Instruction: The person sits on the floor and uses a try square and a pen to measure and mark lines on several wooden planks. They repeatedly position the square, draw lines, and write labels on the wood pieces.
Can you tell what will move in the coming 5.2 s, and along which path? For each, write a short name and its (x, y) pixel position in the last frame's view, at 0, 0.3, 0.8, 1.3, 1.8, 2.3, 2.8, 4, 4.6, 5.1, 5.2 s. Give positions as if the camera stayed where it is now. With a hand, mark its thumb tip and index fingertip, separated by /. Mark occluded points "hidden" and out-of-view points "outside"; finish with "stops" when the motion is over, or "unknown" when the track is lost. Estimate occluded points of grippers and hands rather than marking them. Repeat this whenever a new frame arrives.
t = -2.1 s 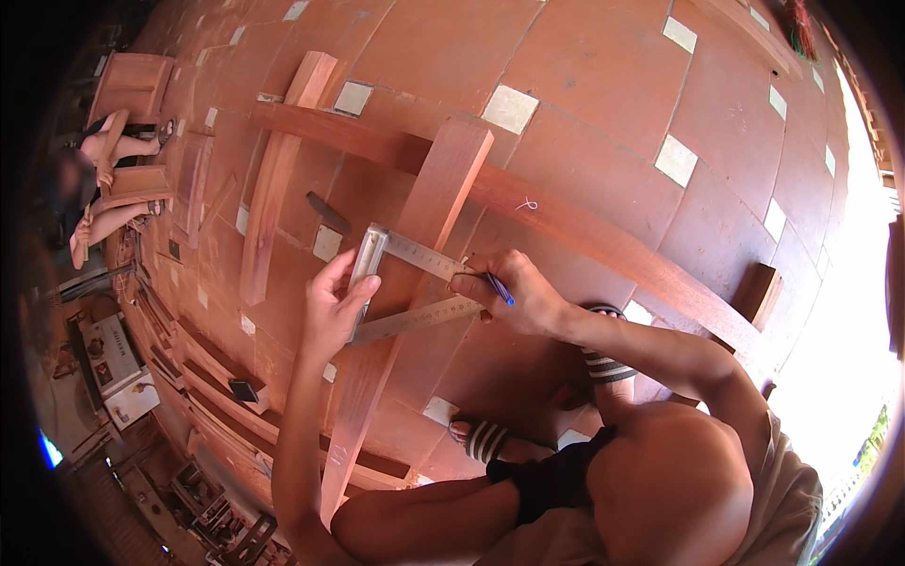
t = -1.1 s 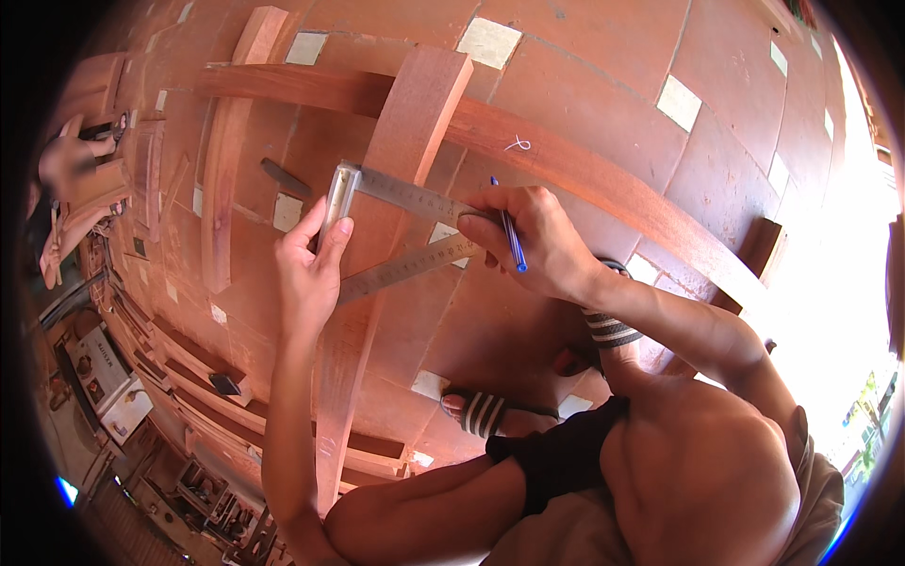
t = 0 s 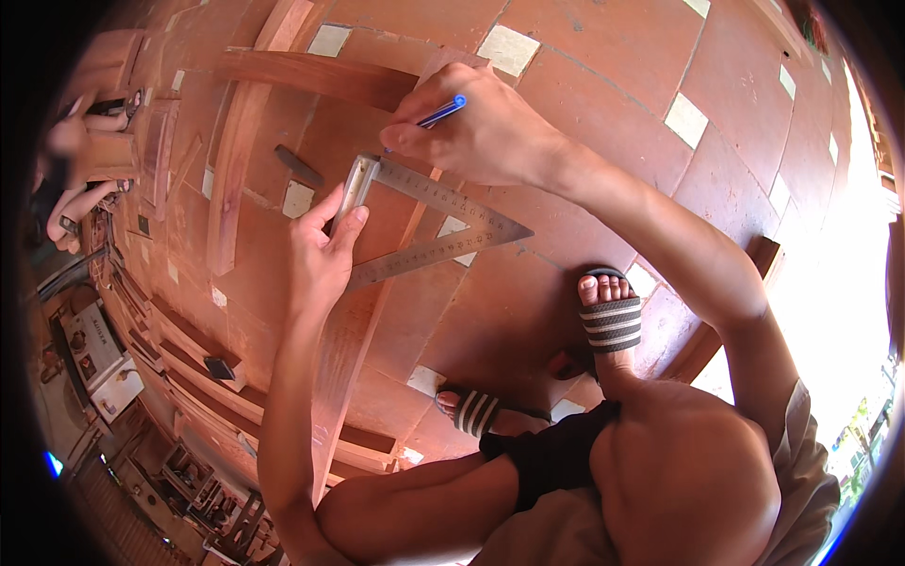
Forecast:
triangular metal try square: (417, 221) (417, 215) (414, 217) (413, 217) (269, 284) (335, 209) (353, 191) stops
blue pen: (431, 119) (431, 124) (420, 90) (493, 10) (439, 31) (454, 33) (568, 37) (624, 55) (439, 104) (414, 118) (426, 120)
long wooden plank marked T10: (368, 255) (368, 255) (368, 255) (368, 255) (358, 286) (351, 263) (354, 250) stops
left hand: (364, 207)/(350, 181) (364, 201)/(348, 177) (360, 204)/(346, 178) (355, 207)/(345, 183) (203, 324)/(220, 282) (400, 263)/(374, 234) (417, 236)/(394, 207) stops
right hand: (391, 133)/(397, 122) (399, 148)/(405, 141) (389, 129)/(402, 123) (441, 33)/(440, 39) (414, 36)/(421, 43) (425, 41)/(419, 41) (524, 21)/(513, 24) (582, 21)/(555, 16) (407, 119)/(403, 126) (393, 137)/(391, 136) (409, 137)/(405, 138)

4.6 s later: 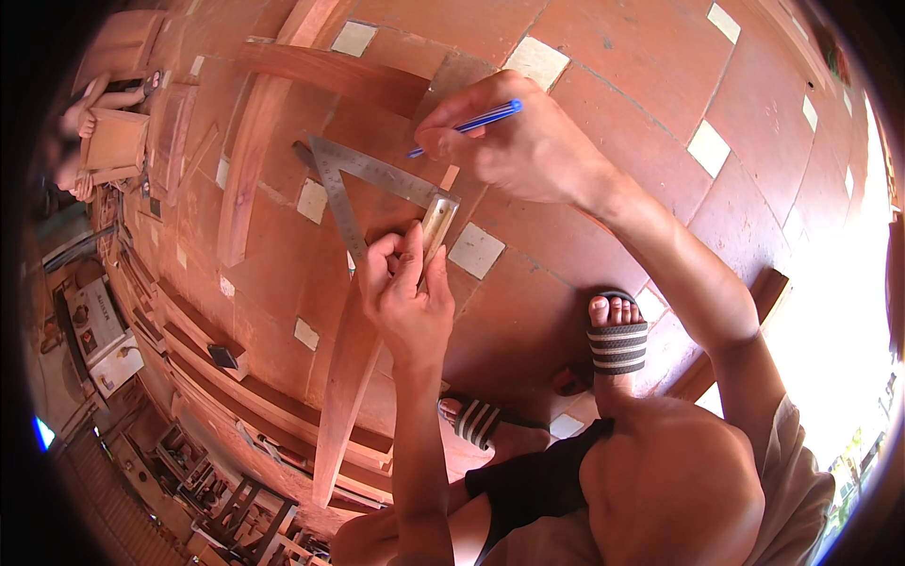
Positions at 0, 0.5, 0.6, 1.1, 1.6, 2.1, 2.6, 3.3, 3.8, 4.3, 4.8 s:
triangular metal try square: (375, 201) (376, 200) (375, 201) (378, 198) (434, 244) (449, 327) (452, 335) stops
blue pen: (470, 126) (443, 137) (455, 141) (440, 124) (582, 110) (642, 75) (523, 96) (447, 175) (450, 162) (456, 167) (588, 178)
long wooden plank marked T10: (371, 262) (371, 262) (371, 262) (371, 262) (371, 262) (371, 262) (342, 388) (365, 366) (355, 373) (351, 383) (413, 350)
left hand: (439, 250)/(416, 222) (440, 248)/(417, 222) (440, 248)/(417, 222) (441, 248)/(418, 220) (470, 294)/(471, 276) (462, 364)/(467, 352) (353, 479)/(351, 476) (372, 454)/(386, 441) (332, 459)/(350, 424) (331, 465)/(323, 429) (320, 480)/(311, 447)
right hand: (436, 139)/(431, 144) (420, 156)/(418, 153) (437, 158)/(432, 156) (424, 147)/(431, 152) (546, 110)/(525, 106) (592, 60)/(577, 55) (524, 127)/(475, 87) (453, 180)/(405, 172) (450, 173)/(405, 164) (449, 178)/(409, 174) (563, 196)/(532, 177)

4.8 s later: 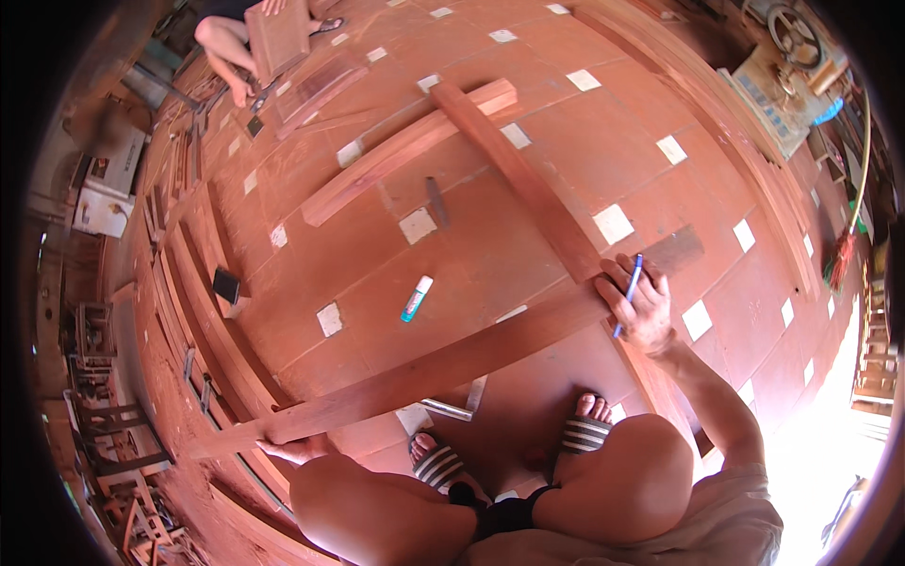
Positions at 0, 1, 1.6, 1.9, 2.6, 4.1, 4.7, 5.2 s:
blue pen: (628, 294) (731, 507) (767, 393) (761, 317) (812, 230) outside (813, 286) (780, 195)
long wooden plank marked T10: (452, 365) (612, 317) (668, 268) (679, 219) (661, 236) stops
bunch of short wooden blocks: hidden (806, 197) (806, 197) (806, 197) (794, 202) (684, 530) hidden hidden
left hand: (257, 444)/(264, 413) (563, 148)/(573, 171) (643, 139)/(629, 135) (739, 247)/(732, 224) (733, 263)/(731, 244) (721, 242)/(716, 230) (726, 254)/(724, 240) (732, 264)/(730, 248)
right hand: (609, 301)/(601, 281) (704, 507)/(731, 490) (734, 406)/(754, 390) (734, 331)/(750, 316) (789, 238)/(803, 223) (654, 547)/outside (792, 276)/(809, 276) (755, 195)/(770, 196)

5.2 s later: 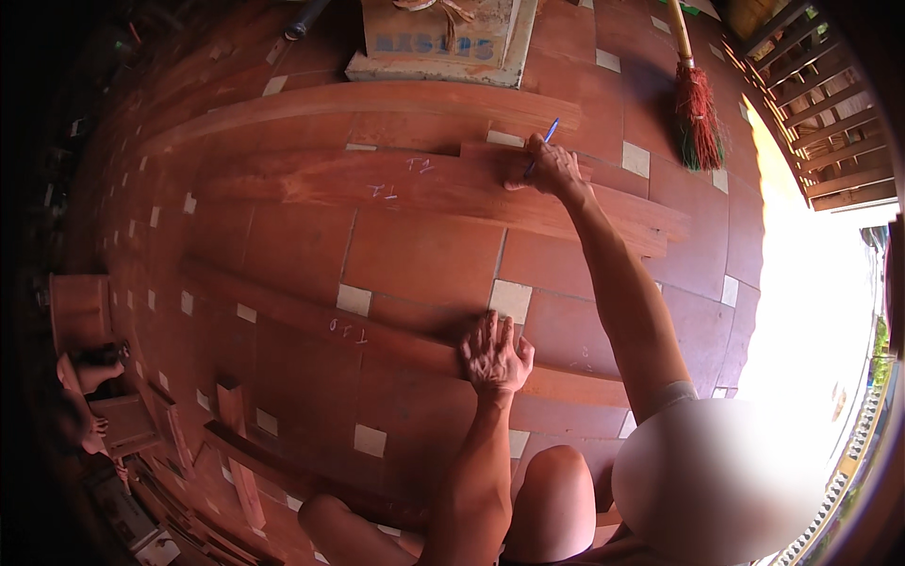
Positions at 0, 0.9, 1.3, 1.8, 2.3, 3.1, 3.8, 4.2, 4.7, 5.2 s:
blue pen: (544, 141) (675, 154) (701, 539) (699, 506) (699, 265) (700, 235) (634, 192) (628, 188) (570, 179) (542, 149)
short wooden block: (516, 154) (607, 175) (689, 516) (658, 523) hidden hidden hidden hidden hidden hidden
long wooden plank marked T1: (424, 198) (424, 198) (424, 198) (424, 198) (424, 198) (424, 198) (406, 195) (406, 195) (362, 186) (344, 167)
long wooden plank marked T1: (445, 170) (445, 170) (445, 170) (445, 170) (445, 170) (426, 162) (405, 166) (401, 166) (359, 158) (342, 141)
left hand: (519, 337)/(507, 318) (496, 325)/(486, 308) (493, 304)/(480, 289) (501, 310)/(491, 295) (514, 328)/(501, 313) (519, 334)/(507, 320) (520, 338)/(508, 321) (531, 343)/(516, 321) stops
right hand: (506, 187)/(533, 153) (612, 188)/(633, 179) (689, 516)/(693, 519) (682, 488)/(697, 488) (660, 273)/(694, 248) (652, 222)/(685, 217) (599, 244)/(621, 183) (596, 245)/(612, 186) (535, 237)/(555, 179) (507, 207)/(528, 148)

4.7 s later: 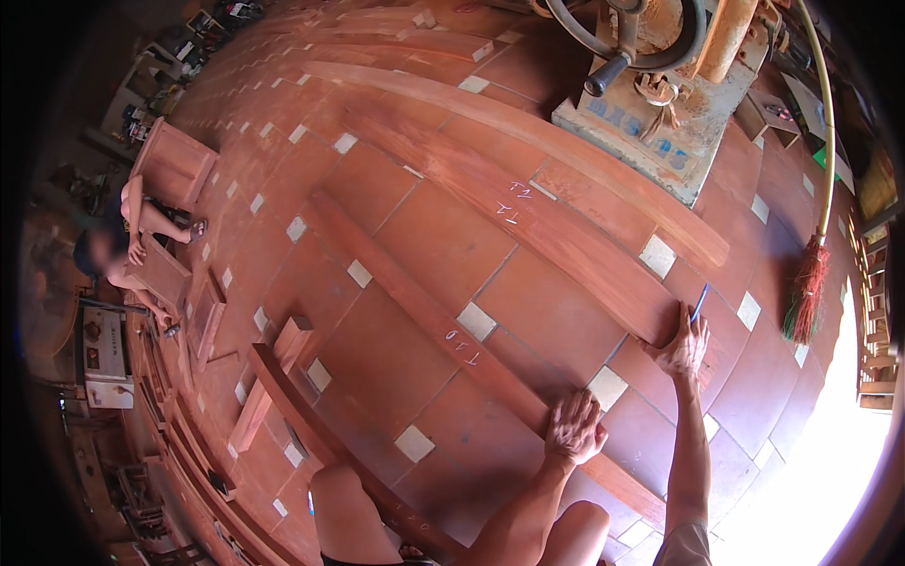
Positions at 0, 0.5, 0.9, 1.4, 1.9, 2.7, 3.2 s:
blue pen: (697, 308) (687, 273) (605, 237) (524, 176) (511, 128) (670, 486) (690, 494)
long wooden plank marked T1: (526, 226) (518, 200) (514, 204) (512, 191) (528, 160) (542, 179) (542, 179)
long wooden plank marked T1: (537, 201) (527, 177) (524, 178) (520, 166) (539, 143) stops
left hand: (599, 428)/(595, 404) (601, 431)/(597, 407) (602, 432)/(599, 407) (597, 443)/(597, 417) (581, 446)/(583, 421) (594, 430)/(592, 401) (458, 345)/(477, 351)
right hand: (647, 344)/(686, 303) (637, 308)/(676, 265) (576, 267)/(598, 227) (505, 203)/(524, 172) (497, 159)/(513, 136) (627, 517)/(659, 486) (652, 521)/(670, 502)

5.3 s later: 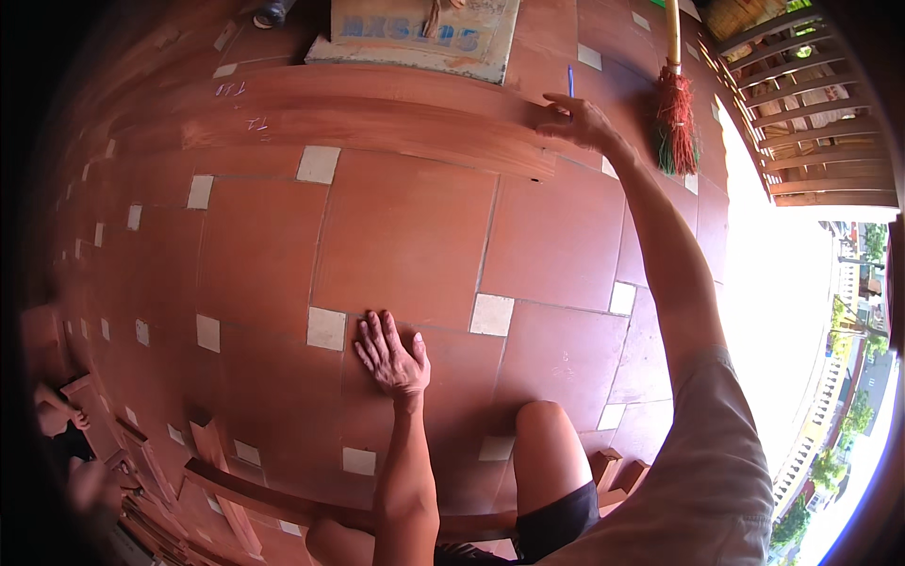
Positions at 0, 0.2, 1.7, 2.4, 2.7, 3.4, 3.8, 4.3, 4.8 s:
blue pen: (571, 85) (609, 109) (610, 109) (585, 94) (611, 121) (587, 292) (572, 278) (570, 286) (591, 374)
long wooden plank marked T10: (346, 89) (363, 87) (389, 92) (327, 87) (314, 112) stops
right hand: (540, 136)/(546, 101) (561, 133)/(580, 105) (587, 159)/(588, 127) (551, 141)/(564, 101) (560, 148)/(581, 102) (558, 326)/(579, 272) (540, 312)/(560, 257) (537, 322)/(563, 270) (553, 405)/(570, 392)

